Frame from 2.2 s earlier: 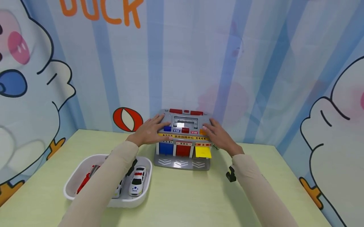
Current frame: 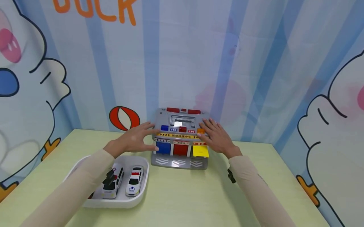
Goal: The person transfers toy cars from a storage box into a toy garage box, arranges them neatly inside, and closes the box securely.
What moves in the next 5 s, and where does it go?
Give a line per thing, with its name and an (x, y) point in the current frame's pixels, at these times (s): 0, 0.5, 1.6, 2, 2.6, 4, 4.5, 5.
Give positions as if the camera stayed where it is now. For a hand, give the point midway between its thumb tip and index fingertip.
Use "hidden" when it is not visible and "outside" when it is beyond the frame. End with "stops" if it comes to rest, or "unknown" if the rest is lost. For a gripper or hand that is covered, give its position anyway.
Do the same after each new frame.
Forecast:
left hand: (161, 138) (155, 149) (135, 174) (130, 183) (127, 186) stops

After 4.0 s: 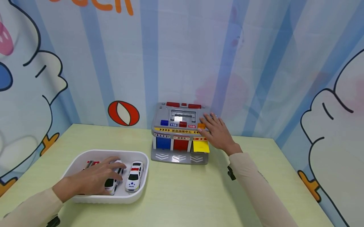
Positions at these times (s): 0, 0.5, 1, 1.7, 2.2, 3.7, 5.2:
white toy ambulance: (113, 179) (114, 179) (113, 177) (116, 170) (124, 164) (165, 164) (193, 175)
left hand: (126, 185) (126, 185) (125, 183) (128, 175) (134, 170) (171, 171) (196, 179)

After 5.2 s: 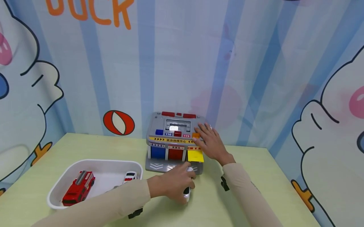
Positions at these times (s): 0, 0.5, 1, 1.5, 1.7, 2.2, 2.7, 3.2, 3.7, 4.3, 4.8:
white toy ambulance: (187, 185) (190, 184) (192, 182) (193, 180) (193, 179) (194, 177) (194, 174) (195, 170) (194, 168) stops
left hand: (190, 190) (192, 189) (194, 187) (197, 183) (198, 181) (197, 179) (196, 178) (197, 175) (195, 173) (196, 170) (195, 168)

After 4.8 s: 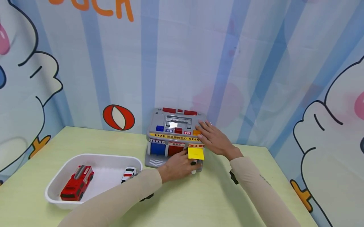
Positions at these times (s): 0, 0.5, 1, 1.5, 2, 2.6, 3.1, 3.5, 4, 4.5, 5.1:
left hand: (195, 165) (192, 162) (192, 162) (191, 166) (189, 175) (188, 181) (190, 180) (190, 176) (190, 174) (190, 173) (188, 171)

